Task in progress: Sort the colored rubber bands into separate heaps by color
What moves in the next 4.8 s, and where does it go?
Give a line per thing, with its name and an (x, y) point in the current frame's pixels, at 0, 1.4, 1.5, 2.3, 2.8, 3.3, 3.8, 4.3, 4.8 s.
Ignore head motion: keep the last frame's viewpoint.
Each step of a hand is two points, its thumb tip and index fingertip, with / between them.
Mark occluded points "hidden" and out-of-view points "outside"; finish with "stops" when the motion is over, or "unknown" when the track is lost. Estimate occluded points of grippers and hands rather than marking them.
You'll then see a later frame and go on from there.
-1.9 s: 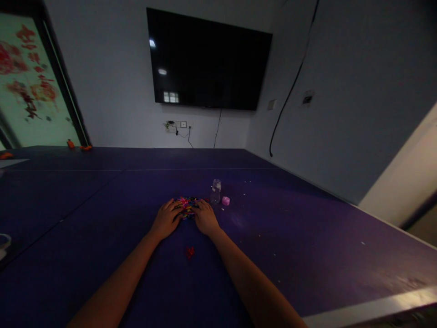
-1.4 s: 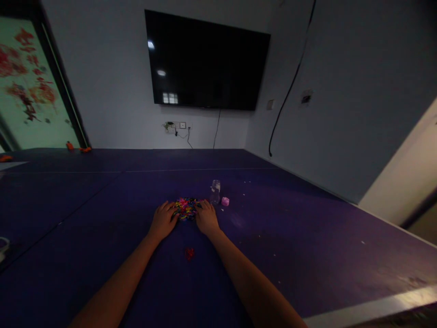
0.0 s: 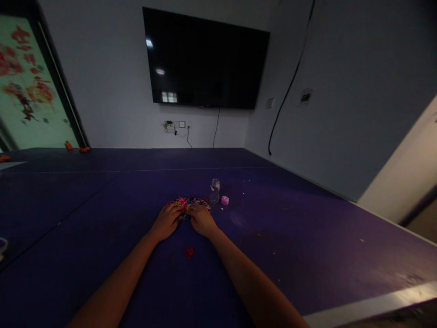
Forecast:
pile of multicolored rubber bands: (187, 205) (187, 204) (187, 205) (186, 205) (186, 205) (182, 207) stops
red rubber band: hidden hidden hidden hidden hidden (169, 204) (183, 222) (187, 242) (188, 246)
left hand: (181, 218)/(186, 214) (178, 217)/(184, 212) (178, 217)/(185, 212) (180, 218)/(187, 214) (178, 218)/(188, 212) (169, 205)/(175, 204) (182, 224)/(186, 226) (185, 239)/(188, 248) (186, 238)/(189, 242)
right hand: (191, 218)/(182, 215) (191, 218)/(183, 217) (191, 218)/(182, 216) (191, 218)/(183, 217) (191, 218)/(184, 217) (192, 217)/(184, 216) (196, 212)/(188, 209) stops

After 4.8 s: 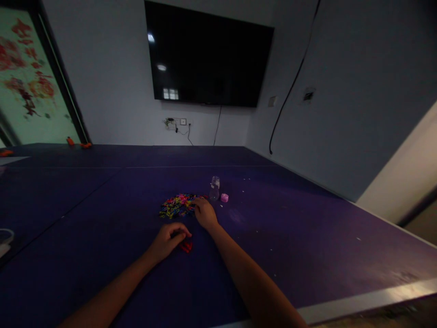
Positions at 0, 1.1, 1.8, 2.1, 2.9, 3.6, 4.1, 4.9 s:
left hand: (186, 234)/(189, 237) (172, 217)/(176, 219) (171, 216)/(175, 217) (165, 205)/(168, 201) (167, 205)/(172, 206) (171, 202)/(176, 202) (174, 208)/(182, 205) (179, 213)/(190, 209)
right hand: (197, 208)/(189, 204) (205, 205)/(200, 198) (203, 205)/(200, 198) (199, 205)/(199, 198) (199, 204)/(199, 199) (200, 203)/(198, 200) (202, 202)/(199, 201) (188, 211)/(186, 207)

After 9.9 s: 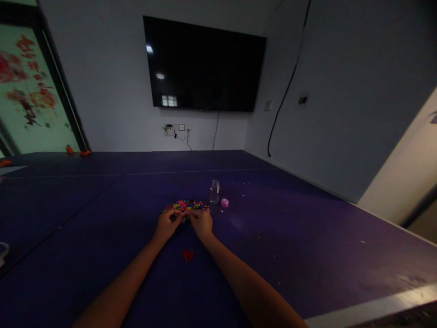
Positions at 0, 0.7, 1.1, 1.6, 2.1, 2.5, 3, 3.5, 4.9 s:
right hand: (189, 212)/(186, 216) (189, 215)/(187, 222) (188, 217)/(187, 221) (187, 217)/(184, 218) (187, 215)/(184, 211) (186, 215)/(180, 211) (186, 217)/(185, 216) (190, 210)/(188, 215) (187, 210)/(191, 225)

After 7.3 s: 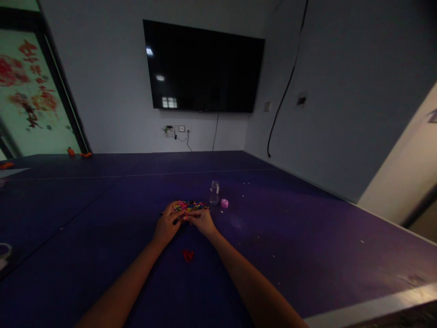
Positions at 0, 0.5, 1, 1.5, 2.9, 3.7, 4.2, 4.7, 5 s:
small bunch of red rubber bands: (186, 218) (185, 220) (185, 221) (188, 216) (186, 217) (187, 242) (186, 251) stops
left hand: (182, 217)/(186, 212) (181, 220)/(189, 216) (184, 220)/(188, 219) (183, 215)/(184, 213) (181, 215)/(182, 216) (184, 241)/(188, 247) (188, 249)/(189, 251) (186, 249)/(190, 255) (183, 244)/(190, 247)
right hand: (183, 217)/(183, 217) (181, 220)/(182, 223) (181, 220)/(183, 223) (186, 213)/(186, 222) (185, 215)/(185, 217) (191, 244)/(186, 242) (196, 257)/(189, 264) (203, 247)/(190, 250) (207, 242)/(202, 251)

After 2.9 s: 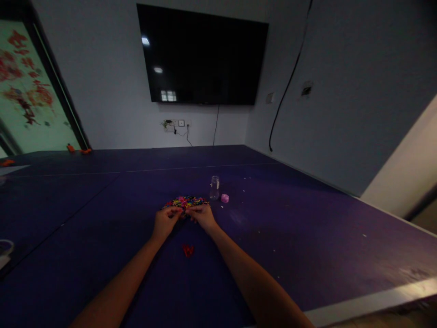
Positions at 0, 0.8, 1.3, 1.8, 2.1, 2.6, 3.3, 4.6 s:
small bunch of red rubber bands: (186, 212) (187, 238) (186, 247) (186, 245) (183, 245) (186, 248) stops
left hand: (181, 211)/(182, 212) (184, 237)/(188, 242) (188, 245)/(189, 246) (186, 244)/(191, 250) (184, 239)/(190, 242) (185, 236)/(190, 235) (182, 234)/(190, 234) (182, 227)/(187, 219)
right hand: (185, 210)/(185, 213) (192, 239)/(186, 237) (197, 252)/(189, 259) (203, 242)/(191, 245) (207, 237)/(202, 246) (202, 234)/(199, 242) (199, 245)/(206, 257) (201, 220)/(196, 218)

